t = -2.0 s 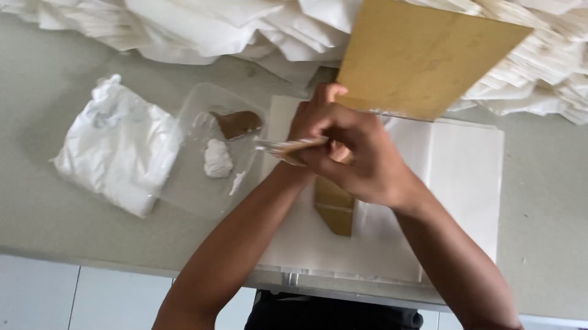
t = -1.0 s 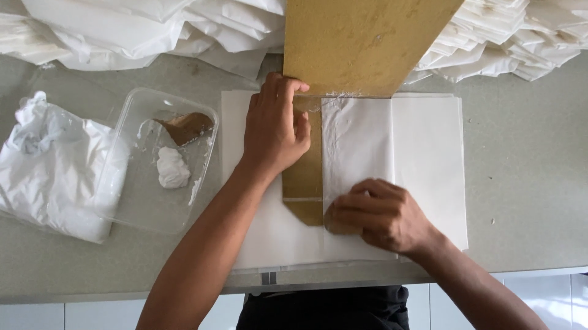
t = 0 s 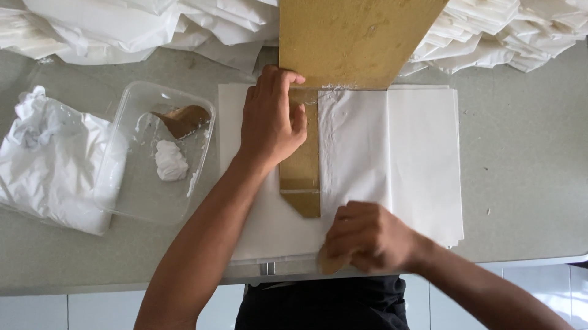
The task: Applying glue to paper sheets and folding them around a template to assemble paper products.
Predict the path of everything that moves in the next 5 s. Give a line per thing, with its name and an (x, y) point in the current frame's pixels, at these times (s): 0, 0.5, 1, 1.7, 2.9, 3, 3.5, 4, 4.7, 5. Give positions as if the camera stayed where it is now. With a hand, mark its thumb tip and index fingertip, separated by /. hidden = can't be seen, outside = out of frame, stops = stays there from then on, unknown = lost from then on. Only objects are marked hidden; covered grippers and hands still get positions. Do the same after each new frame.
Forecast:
brown cardboard glue spreader: (335, 258) (330, 233) (325, 218) (326, 257) (199, 150) (186, 152) (196, 138) stops
left hand: (297, 108)/(299, 83) (297, 109)/(299, 84) (297, 108)/(299, 83) (297, 109)/(298, 85) (284, 101)/(288, 82) (283, 132)/(287, 81) (271, 113)/(283, 78) (283, 108)/(288, 79) (288, 104)/(290, 76) (288, 102)/(291, 75)
right hand: (350, 240)/(327, 262) (328, 232)/(320, 231) (323, 202)/(319, 223) (325, 240)/(328, 250) (225, 148)/(222, 151) (209, 131)/(211, 155) (218, 137)/(218, 154) (381, 89)/(380, 88) (412, 74)/(407, 82) (400, 81)/(400, 72)

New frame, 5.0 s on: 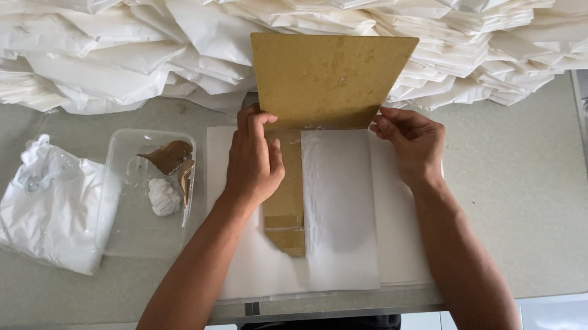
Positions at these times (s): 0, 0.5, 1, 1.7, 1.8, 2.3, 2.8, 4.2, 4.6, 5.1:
hinged gold cardboard template: (322, 114) (324, 116) (322, 121) (335, 120) (337, 117) (329, 121) (323, 125) stops
white paper sheet: (318, 210) (318, 210) (316, 217) (327, 222) (324, 222) (318, 226) (316, 232) (322, 230) (322, 226) (321, 225)
left hand: (273, 144)/(274, 121) (263, 151)/(266, 124) (253, 158)/(255, 122) (239, 150)/(243, 137) (236, 148)/(240, 135) (236, 149)/(239, 136) (249, 135)/(234, 119) (300, 146)/(300, 140) (303, 151)/(299, 148) (289, 191)/(306, 183)
right hand: (382, 121)/(381, 113) (374, 125)/(391, 103) (375, 123)/(382, 117) (388, 124)/(393, 117) (389, 123)/(395, 115) (382, 127)/(385, 119) (367, 132)/(388, 114) (345, 150)/(359, 135) stops

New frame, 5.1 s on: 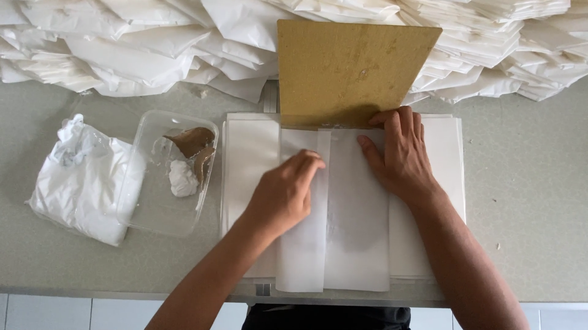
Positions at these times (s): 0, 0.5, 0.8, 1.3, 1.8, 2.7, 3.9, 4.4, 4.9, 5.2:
left hand: (303, 176)/(321, 169) (315, 177)/(325, 146) (316, 190)/(323, 165) (315, 281)/(322, 254) (320, 180)/(320, 155) (313, 223)/(320, 196) (321, 224)/(323, 187) (326, 299)/(322, 191) (354, 204)/(324, 145) (342, 182)/(327, 147)

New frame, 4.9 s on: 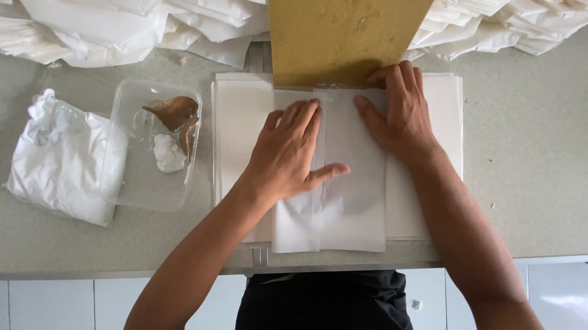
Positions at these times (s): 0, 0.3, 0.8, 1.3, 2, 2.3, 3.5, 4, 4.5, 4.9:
hinged gold cardboard template: (334, 70) (334, 68) (330, 121) (332, 123) (332, 135) (334, 158) (335, 205) (338, 224) (337, 220) (329, 209)
white paper sheet: (330, 169) (329, 170) (324, 220) (324, 222) (375, 247) (438, 144) (342, 98) (334, 116) (331, 109) (329, 104)
left hand: (349, 169)/(316, 109) (336, 147)/(319, 112) (252, 89)/(256, 102) (303, 121)/(293, 104) (246, 90)/(278, 88) (278, 107)/(302, 115) (289, 112)/(280, 133) (272, 94)/(274, 108) (253, 82)/(238, 59) (306, 119)/(297, 108)
right hand: (361, 100)/(375, 82) (359, 96)/(374, 82) (434, 64)/(415, 86) (367, 94)/(404, 75) (371, 70)/(381, 46) (322, 83)/(291, 84) (268, 248)/(286, 221) (277, 272)/(287, 247) (275, 272)/(286, 246) (297, 205)/(296, 185)

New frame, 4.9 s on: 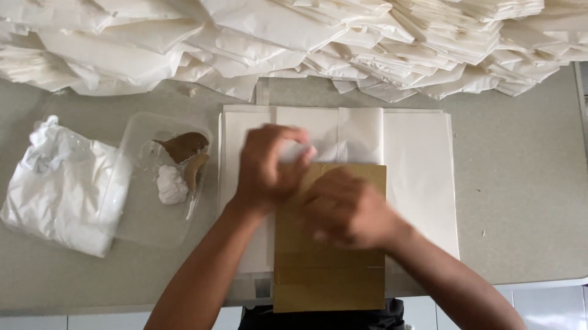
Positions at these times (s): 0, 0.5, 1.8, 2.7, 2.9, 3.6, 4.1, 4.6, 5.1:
left hand: (314, 153)/(306, 142) (354, 212)/(373, 173) (351, 215)/(367, 177) (351, 215)/(365, 178) (352, 214)/(366, 176) (350, 196)/(350, 162) (352, 191)/(338, 147) (352, 191)/(339, 150) (353, 191)/(340, 153)
right hand: (309, 237)/(305, 216) (381, 159)/(388, 151) (345, 115)/(339, 104) (336, 119)/(334, 111) (334, 120)/(331, 111) (357, 123)/(355, 113) (356, 120)/(352, 110) (349, 121)/(346, 111) (345, 122)/(341, 114)

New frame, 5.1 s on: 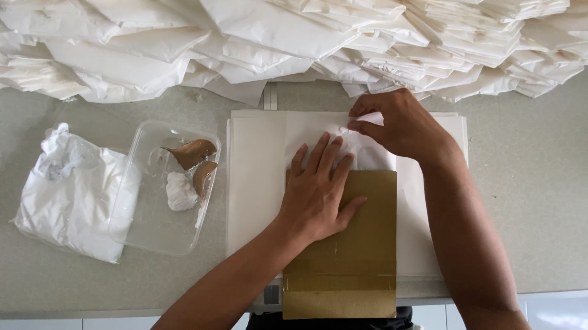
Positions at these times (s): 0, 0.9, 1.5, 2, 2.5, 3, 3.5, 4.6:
hinged gold cardboard template: (340, 243) (340, 243) (340, 243) (340, 243) (340, 243) (342, 226) (342, 227) (343, 232)
white paper sheet: (344, 140) (340, 141) (342, 141) (341, 141) (340, 136) (343, 126) (342, 127) (324, 140)
left hand: (363, 199)/(350, 159) (288, 132)/(285, 124) (294, 132)/(288, 120) (296, 140)/(291, 149) (308, 145)/(306, 154) (350, 195)/(345, 182) (352, 195)/(345, 181) (344, 182)/(336, 179)
right hand: (355, 127)/(352, 119) (354, 116)/(351, 102) (353, 116)/(351, 101) (355, 116)/(351, 107) (354, 117)/(353, 112) (367, 120)/(365, 113) (336, 118)/(339, 103) (336, 175)/(351, 168)

